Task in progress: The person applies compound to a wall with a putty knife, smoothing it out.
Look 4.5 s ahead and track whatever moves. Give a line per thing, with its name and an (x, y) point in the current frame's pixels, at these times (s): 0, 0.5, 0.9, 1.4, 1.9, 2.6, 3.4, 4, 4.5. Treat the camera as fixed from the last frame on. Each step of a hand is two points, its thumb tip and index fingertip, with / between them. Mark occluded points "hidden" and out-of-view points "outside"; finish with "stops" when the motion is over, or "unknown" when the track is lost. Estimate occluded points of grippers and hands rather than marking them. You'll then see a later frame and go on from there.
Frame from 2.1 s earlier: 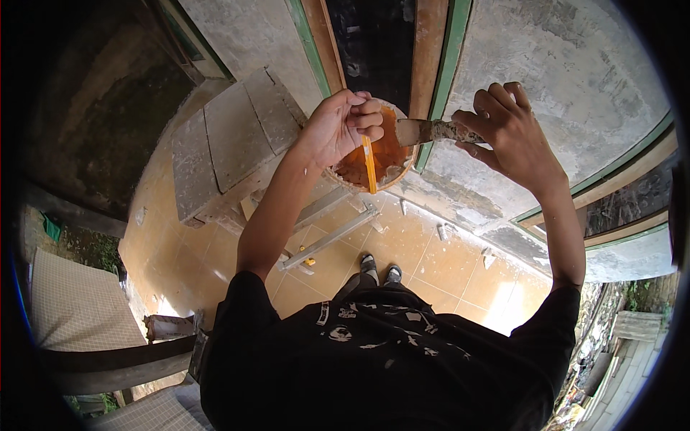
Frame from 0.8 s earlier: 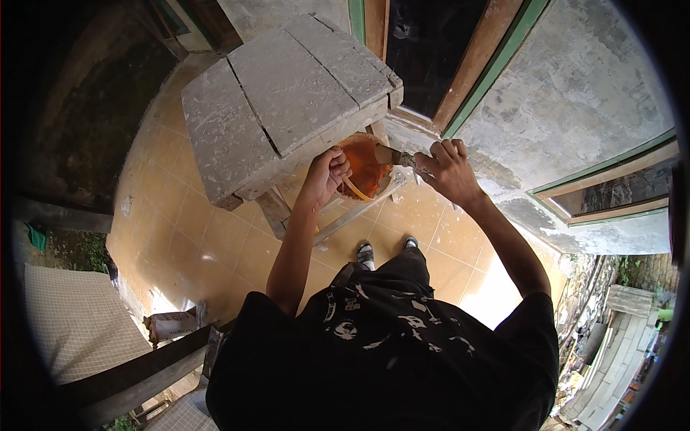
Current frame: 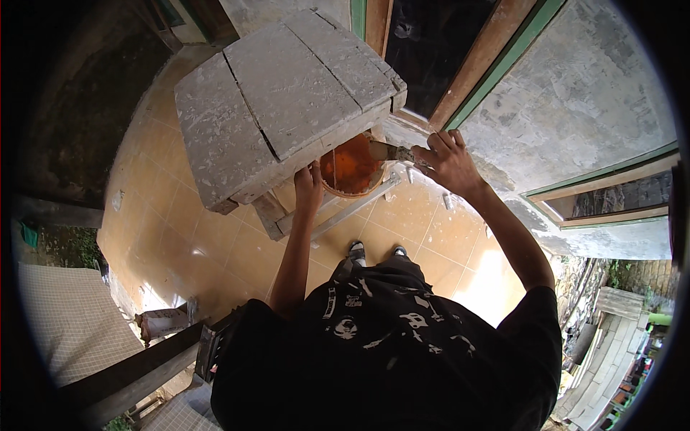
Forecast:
narrow metal putty knife: (397, 153) (396, 156) (397, 160) (397, 158) (395, 172) (382, 175) (392, 174) (386, 185) (365, 196)
right hand: (422, 168)/(418, 152) (420, 163)/(414, 152) (418, 168)/(412, 159) (418, 163)/(411, 153) (409, 182)/(410, 171) (399, 186)/(395, 172) (418, 186)/(407, 174) (409, 201)/(407, 184) (390, 213)/(384, 194)

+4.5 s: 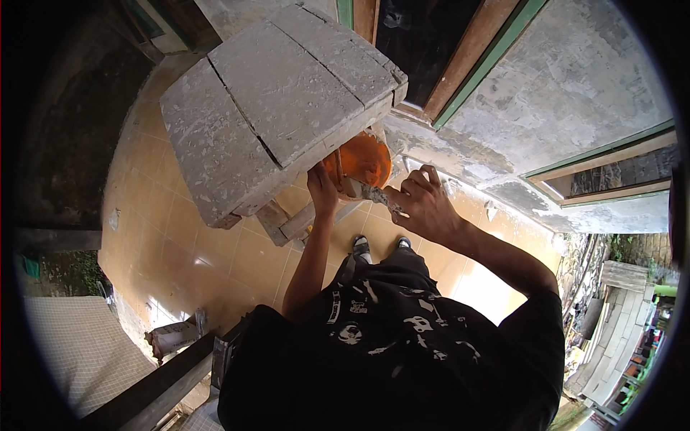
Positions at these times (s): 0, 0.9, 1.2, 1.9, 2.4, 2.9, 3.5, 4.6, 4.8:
narrow metal putty knife: (372, 194) (399, 176) (408, 166) (397, 149) (391, 140) (369, 145) (395, 155) (394, 151) (396, 156)
right hand: (399, 210)/(392, 191) (423, 194)/(422, 177) (423, 176)/(427, 163) (410, 159)/(411, 141) (400, 150)/(396, 132) (386, 153)/(382, 141) (416, 168)/(413, 151) (420, 162)/(410, 143) (418, 165)/(410, 152)

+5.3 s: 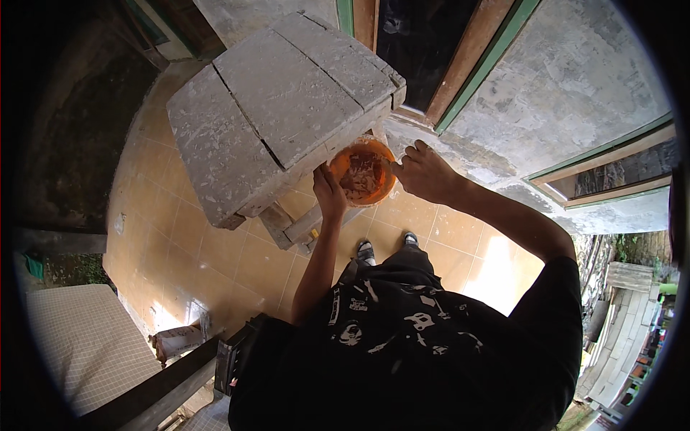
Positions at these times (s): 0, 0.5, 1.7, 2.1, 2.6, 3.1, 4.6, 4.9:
narrow metal putty knife: (390, 166) (383, 194) (387, 184) (378, 175) (379, 166) (365, 183) (412, 182) (418, 184)
right hand: (406, 179)/(406, 169) (395, 205)/(397, 197) (401, 194)/(401, 178) (400, 188)/(396, 168) (401, 178)/(395, 160) (381, 196)/(378, 178) (431, 193)/(433, 178) (440, 194)/(442, 180)

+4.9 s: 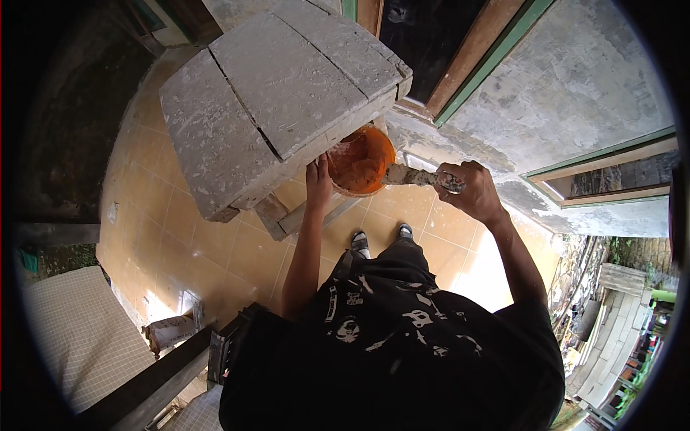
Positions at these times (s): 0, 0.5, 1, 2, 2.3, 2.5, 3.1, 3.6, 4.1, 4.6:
narrow metal putty knife: (419, 178) (412, 178) (405, 178) (425, 167) (413, 165) (393, 181) (410, 160) (390, 177) (384, 165) (381, 167)
right hand: (441, 189)/(444, 174) (441, 182)/(438, 177) (434, 184)/(430, 196) (461, 173)/(447, 182) (435, 164)/(437, 175) (416, 172)/(420, 185) (428, 169)/(434, 158) (405, 188)/(402, 170) (408, 188)/(406, 169) (395, 182)/(397, 157)

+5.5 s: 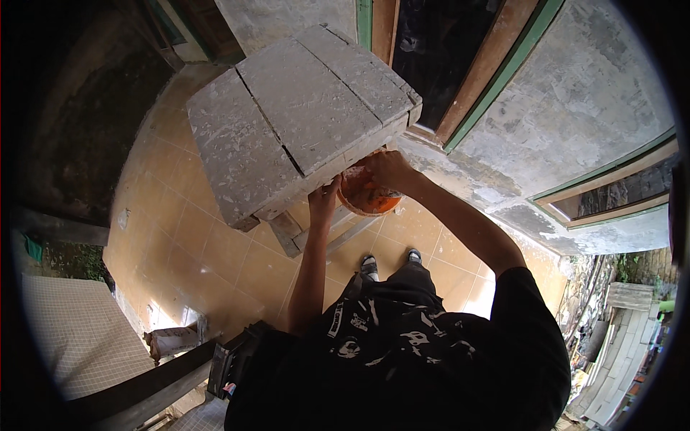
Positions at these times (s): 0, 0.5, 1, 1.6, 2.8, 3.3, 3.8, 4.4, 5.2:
narrow metal putty knife: (377, 194) (377, 194) (377, 194) (377, 194) (377, 194) (375, 186) (367, 180) (373, 184) (359, 174)
wide red plastic scraper: (357, 176) (356, 173) (351, 182) (397, 187) (370, 114) stops
right hand: (372, 186)/(374, 173) (377, 187)/(382, 173) (363, 173)/(361, 168) (438, 192)/(423, 181) (426, 179)/(425, 158) (391, 190)/(391, 174) (376, 188)/(373, 165) (376, 192)/(379, 173) (361, 176)/(367, 163)

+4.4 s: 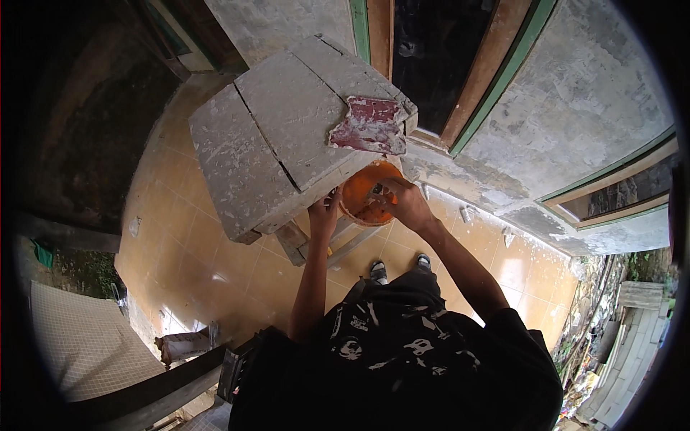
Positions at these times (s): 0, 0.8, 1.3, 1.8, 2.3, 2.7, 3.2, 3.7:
narrow metal putty knife: (376, 194) (361, 184) stops
wide red plastic scraper: (369, 125) (369, 125) (368, 125) (369, 127) (371, 127) (405, 175) (386, 194) (385, 196)
left hand: (339, 192)/(336, 189) (341, 191)/(337, 188) (337, 188)/(332, 183) (339, 187)/(333, 188) (336, 188)/(326, 182) stops
right hand: (378, 202)/(380, 183) (362, 186)/(368, 174) (388, 116)/(387, 99) (370, 123)/(379, 90) (379, 117)/(387, 98) (418, 169)/(427, 162) (399, 201)/(408, 196) (404, 206)/(402, 197)

